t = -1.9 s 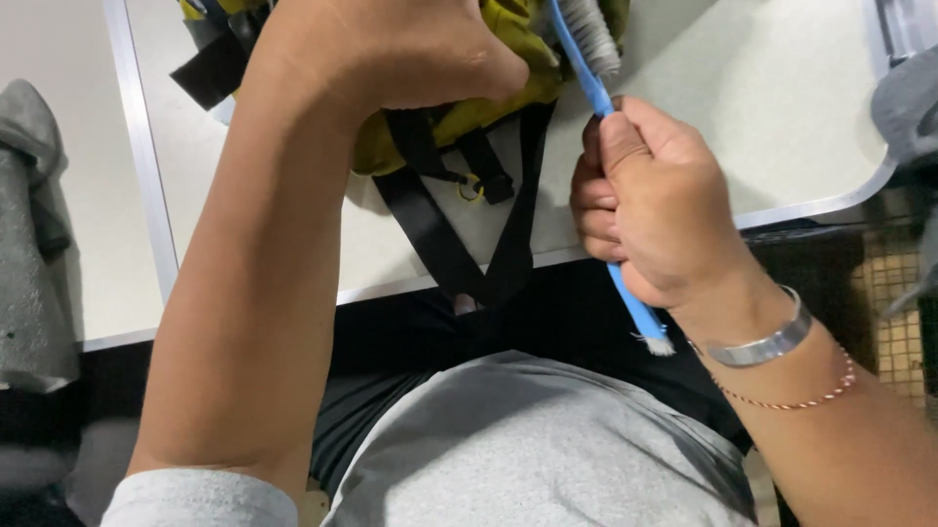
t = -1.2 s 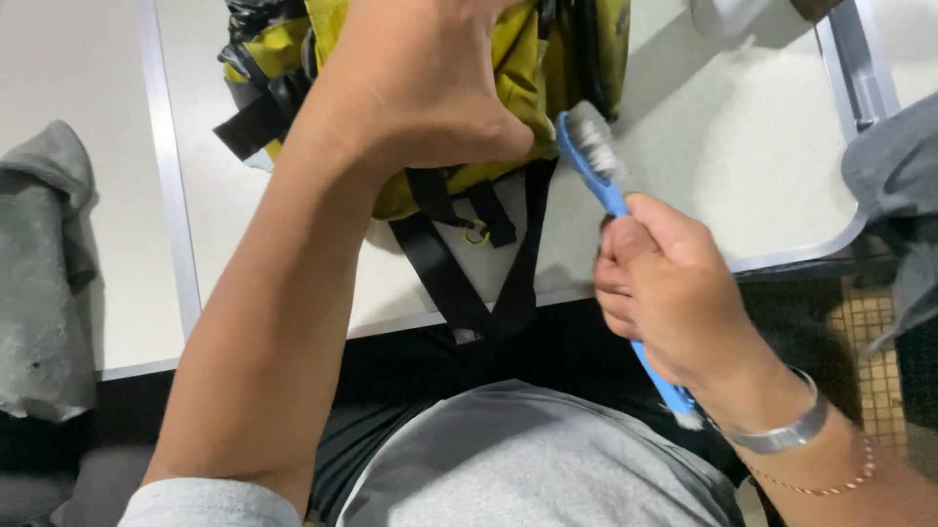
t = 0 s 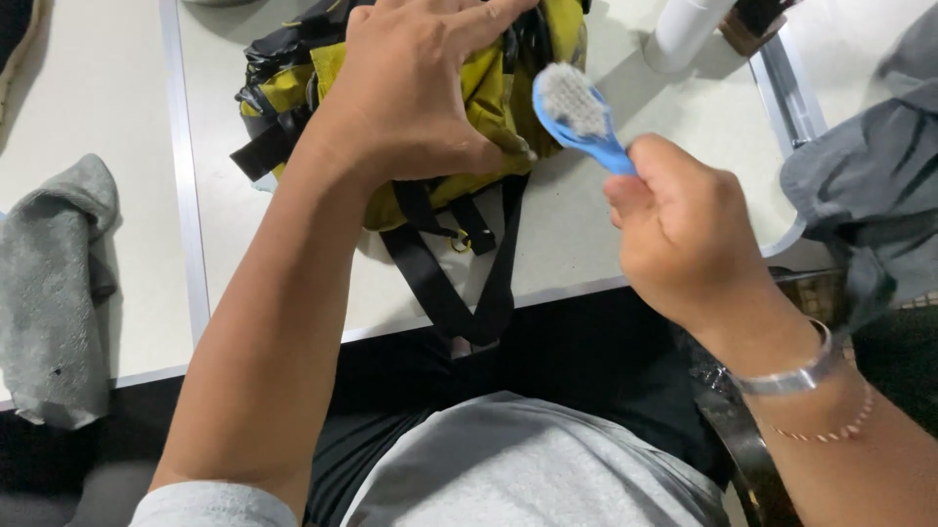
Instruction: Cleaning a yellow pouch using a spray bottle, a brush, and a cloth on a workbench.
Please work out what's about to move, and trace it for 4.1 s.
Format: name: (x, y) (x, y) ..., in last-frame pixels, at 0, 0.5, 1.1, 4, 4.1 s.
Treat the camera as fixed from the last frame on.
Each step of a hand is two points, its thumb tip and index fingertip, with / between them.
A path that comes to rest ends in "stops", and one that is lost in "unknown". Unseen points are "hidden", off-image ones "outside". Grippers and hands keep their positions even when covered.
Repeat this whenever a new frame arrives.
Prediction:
blue scrub brush: (633, 176) (626, 188) (628, 167) (636, 136) (639, 124)
yellow and black pouch: (413, 100) (407, 102) (407, 98) (398, 121) (394, 124)
left hand: (491, 155)/outside (486, 153)/outside (486, 157)/outside (485, 161)/(507, 23) (472, 158)/(510, 20)
right hand: (615, 184)/(643, 215) (630, 202)/(649, 224) (622, 184)/(649, 209) (619, 143)/(673, 178) (622, 134)/(675, 173)

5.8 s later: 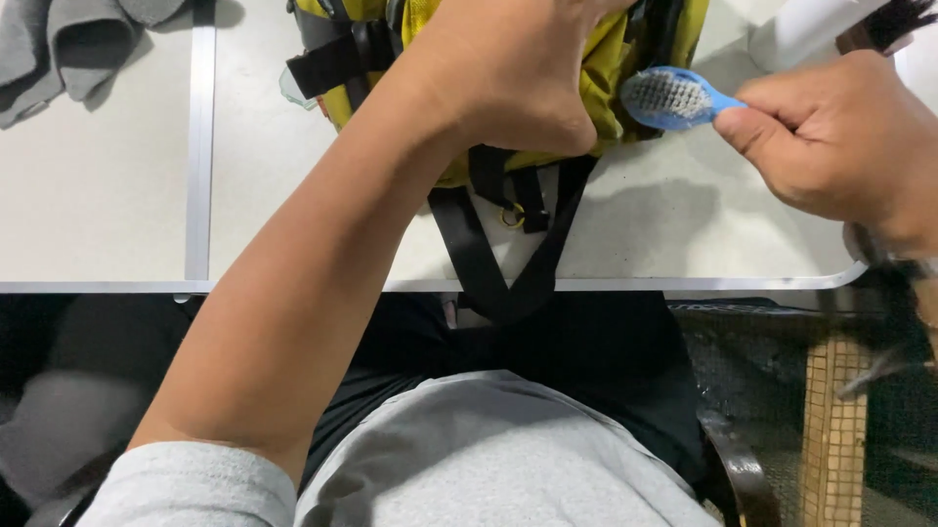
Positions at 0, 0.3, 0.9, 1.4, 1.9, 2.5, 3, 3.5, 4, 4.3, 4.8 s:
blue scrub brush: (744, 117) (717, 153) (733, 123) (750, 95) (777, 162) (784, 170) (763, 140) (635, 188) (625, 213) (648, 177) (645, 133)
yellow and black pouch: hidden (497, 96) (500, 63) (503, 28) (515, 21) outside (547, 28) (509, 31) (485, 4) (475, 5) outside
right hand: (724, 124)/(789, 161) (698, 152)/(759, 195) (709, 124)/(753, 171) (725, 111)/(768, 153) (694, 159)/(759, 185) (678, 167)/(734, 201) (747, 120)/(774, 167) (629, 220)/(635, 188) (622, 226)/(614, 195) (629, 180)/(638, 116) (651, 132)/(648, 79)

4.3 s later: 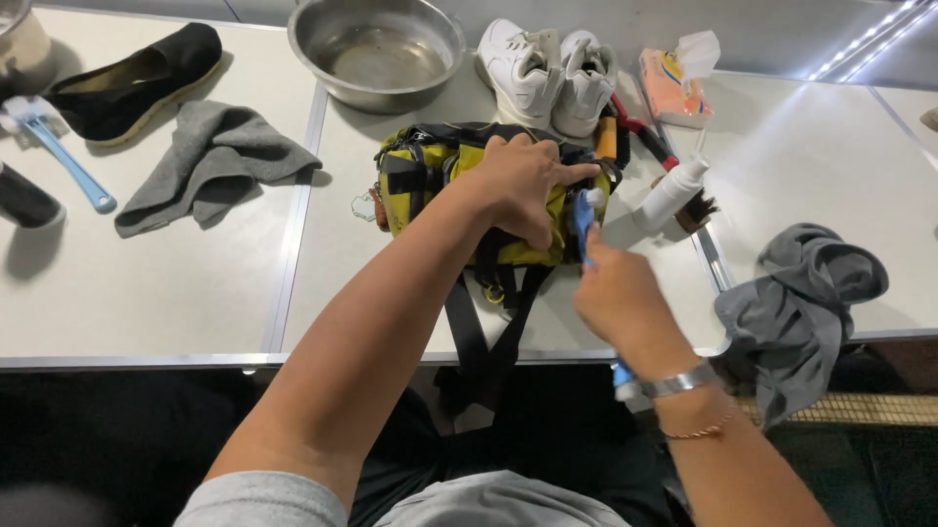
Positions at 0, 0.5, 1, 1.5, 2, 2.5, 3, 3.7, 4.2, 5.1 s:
blue scrub brush: (598, 285) (592, 263) (587, 310) (603, 335) (626, 363) (642, 336) (637, 367) (638, 320) (617, 321) (638, 351)
yellow and black pouch: (491, 195) (510, 175) (491, 205) (496, 199) (518, 199) (514, 199) (516, 198) (521, 196) (541, 188) (544, 185)
left hand: (531, 236)/(596, 170) (555, 203)/(583, 165) (539, 248)/(593, 169) (571, 257)/(608, 179) (572, 254)/(632, 187) (573, 260)/(634, 186) (570, 254)/(636, 186) (571, 255)/(638, 185) (561, 252)/(640, 187) (560, 258)/(639, 187)
right hand: (589, 284)/(586, 255) (596, 261)/(589, 236) (588, 310)/(579, 277) (603, 331)/(589, 277) (619, 357)/(618, 309) (632, 333)/(632, 288) (624, 360)/(617, 317) (629, 315)/(627, 274) (609, 320)/(615, 273) (632, 343)/(620, 302)

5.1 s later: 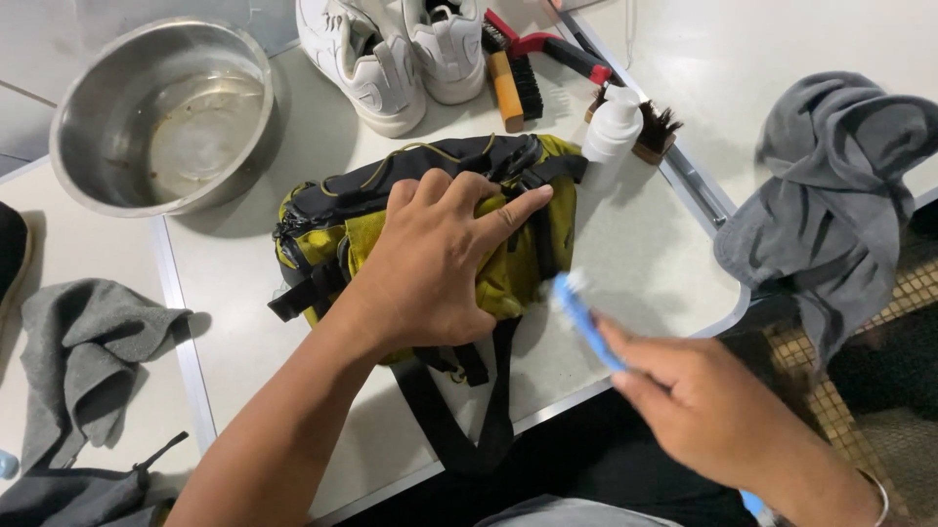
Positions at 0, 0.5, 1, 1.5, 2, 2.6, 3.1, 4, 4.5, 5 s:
blue scrub brush: (633, 381) (644, 376) (635, 364) (607, 408) (621, 398) (596, 359) (585, 356) (583, 357) (590, 353) (595, 344)
right hand: (622, 376)/(592, 317) (647, 381)/(605, 317) (644, 379)/(594, 315) (599, 404)/(552, 338) (607, 399)/(568, 337) (600, 363)/(562, 304) (591, 360)/(552, 299) (603, 362)/(551, 302) (604, 358)/(557, 292) (610, 354)/(566, 294)

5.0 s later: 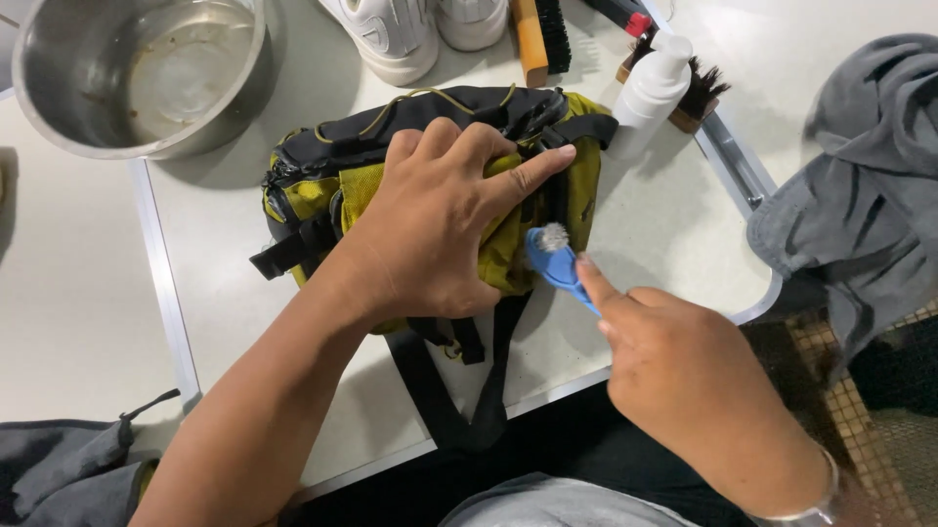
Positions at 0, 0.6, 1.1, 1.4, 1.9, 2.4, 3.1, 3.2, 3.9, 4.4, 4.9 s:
blue scrub brush: (608, 325) (761, 263) (685, 157) (696, 143) stops
large grey cloth: (857, 183) (857, 183) (857, 183) (873, 162) outside (519, 271) (547, 244) (553, 256) (548, 312) (542, 309) (547, 317)
yellow and black pouch: (432, 198) (428, 206) (417, 209) (417, 208) (410, 210) (413, 208) (416, 207) (415, 205) stops
left hand: (497, 289)/(569, 148) (494, 283)/(566, 146) (500, 293)/(558, 145) (491, 287)/(559, 143) (491, 289)/(557, 147) (506, 285)/(552, 150) (468, 264)/(476, 224) (469, 271)/(485, 217) (497, 268)/(551, 144) (483, 257)/(552, 145) (473, 284)/(549, 152)
right hand: (622, 336)/(579, 270) (773, 282)/(739, 204) (730, 159)/(686, 158) (911, 98)/(921, 75) outside (594, 284)/(643, 179) (543, 308)/(521, 245) (538, 322)/(513, 258) (502, 343)/(501, 262) (518, 351)/(502, 261) (527, 326)/(493, 268)

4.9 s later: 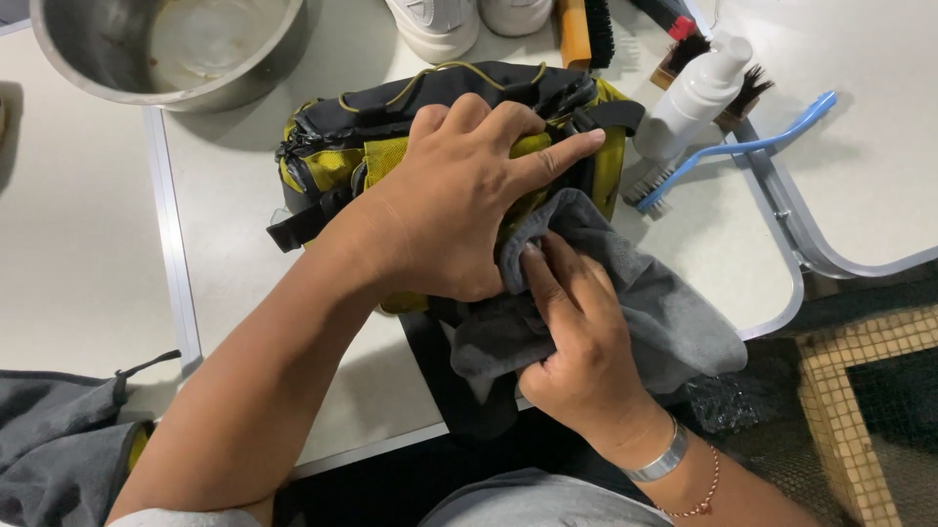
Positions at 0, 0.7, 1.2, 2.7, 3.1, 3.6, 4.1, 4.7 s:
large grey cloth: (608, 300) (609, 300) (608, 298) (602, 296) (604, 305) (616, 309) (627, 309) (641, 314)
yellow and black pouch: (451, 173) (454, 178) (454, 176) hidden (450, 180) (461, 171) (473, 175) (487, 189)
left hand: (502, 268)/(600, 137) (520, 284)/(592, 148) (513, 267)/(592, 148) unknown
right hand: (552, 316)/(527, 252) (537, 316)/(520, 254) (514, 324)/(518, 252) (520, 324)/(533, 251) (534, 314)/(538, 254) (539, 335)/(542, 235) (517, 326)/(549, 231) (556, 324)/(551, 245)

